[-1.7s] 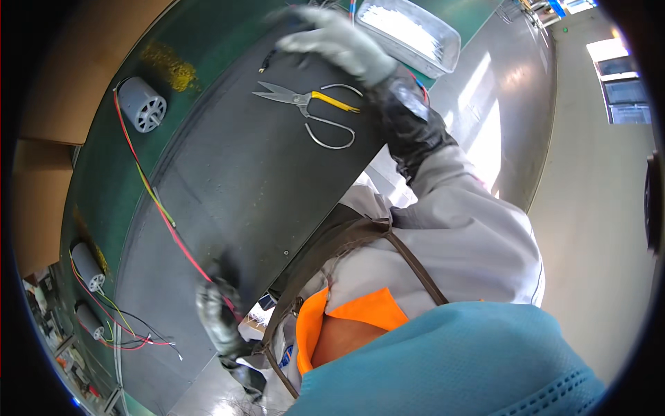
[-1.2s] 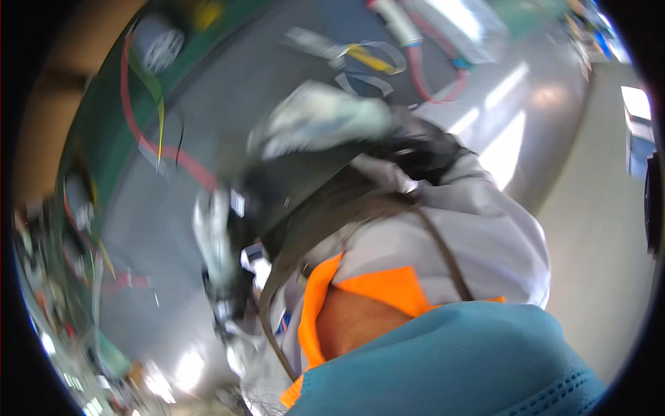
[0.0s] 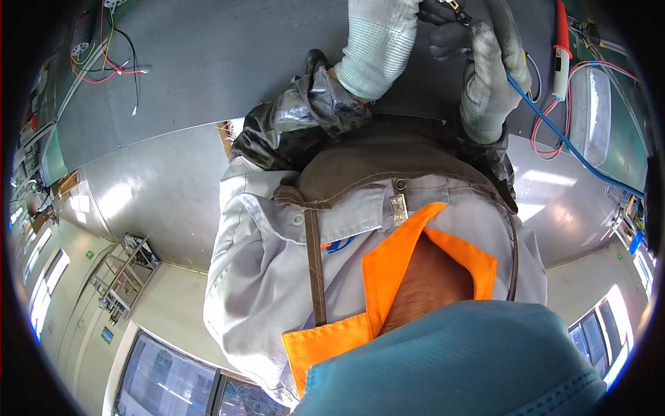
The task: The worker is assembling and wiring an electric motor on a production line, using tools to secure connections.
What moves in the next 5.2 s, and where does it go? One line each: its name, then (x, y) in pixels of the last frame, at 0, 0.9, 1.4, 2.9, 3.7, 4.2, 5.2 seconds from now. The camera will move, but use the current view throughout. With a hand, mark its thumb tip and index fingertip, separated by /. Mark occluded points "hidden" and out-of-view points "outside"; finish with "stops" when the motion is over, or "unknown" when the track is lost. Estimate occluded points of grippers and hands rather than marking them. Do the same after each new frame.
test clip with blue lead: (464, 20) (446, 23) (437, 12) outside stops
red and white test probe: (562, 50) (562, 50) outside (548, 29) (568, 61) stops
left hand: outside outside outside outside (235, 95)/(227, 72) outside outside
right hand: (477, 33)/(494, 2) (465, 31)/outside (508, 4)/outside (485, 19)/outside outside outside outside

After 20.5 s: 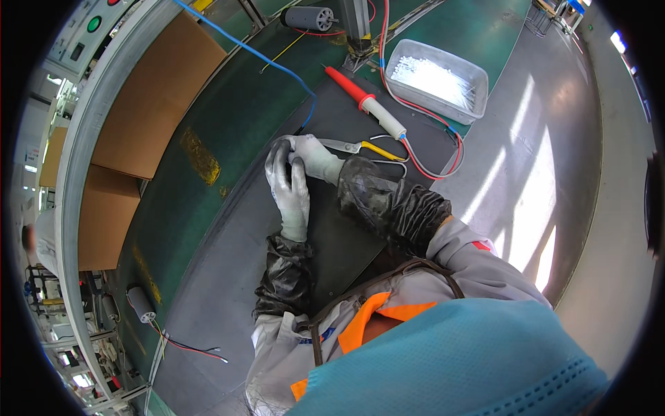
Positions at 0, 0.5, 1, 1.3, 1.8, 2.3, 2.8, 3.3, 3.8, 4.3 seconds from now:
grey motor with colored wires: (309, 18) (321, 22) (328, 25) (332, 27) (311, 66) (267, 179) (285, 256) (285, 260) (284, 260) (310, 239)
left hand: (298, 159)/(287, 143) (297, 157)/(286, 143) (288, 166)/(276, 154) (305, 171)/(288, 156) (307, 157)/(296, 143) (273, 185)/(274, 173) (294, 271)/(288, 242) (297, 269)/(289, 243) (287, 258)/(286, 243) (283, 227)/(290, 239)
right hand: (288, 155)/(279, 148) (291, 147)/(283, 139) (302, 34)/(305, 24) (324, 24)/(324, 15) (320, 27)/(324, 18) (312, 158)/(293, 138) (348, 220)/(321, 205) (303, 193)/(279, 190) (294, 203)/(273, 194) (317, 353)/(309, 351)

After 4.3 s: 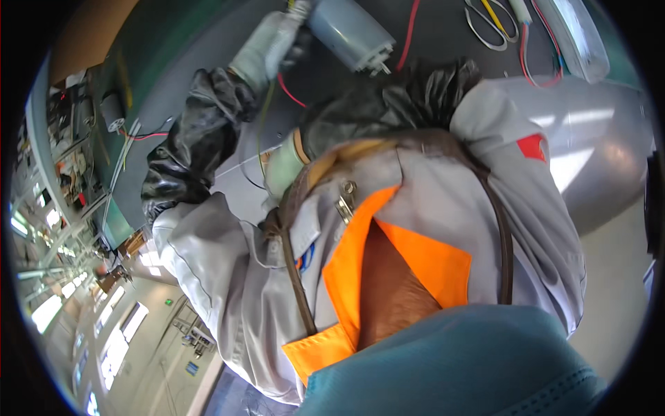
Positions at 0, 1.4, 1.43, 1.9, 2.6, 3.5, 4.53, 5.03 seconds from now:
grey motor with colored wires: (351, 33) (357, 60) (357, 61) (375, 64) (377, 60) (397, 62) (385, 67) (387, 58)
white cable tie: hidden outside outside (364, 39) hidden hidden hidden hidden
left hand: (309, 21)/(308, 38) (333, 25)/(319, 30) (335, 24)/(321, 31) (349, 21)/(344, 45) (358, 17)/(360, 10) (383, 12)/outside (382, 36)/(387, 23) (405, 7)/outside

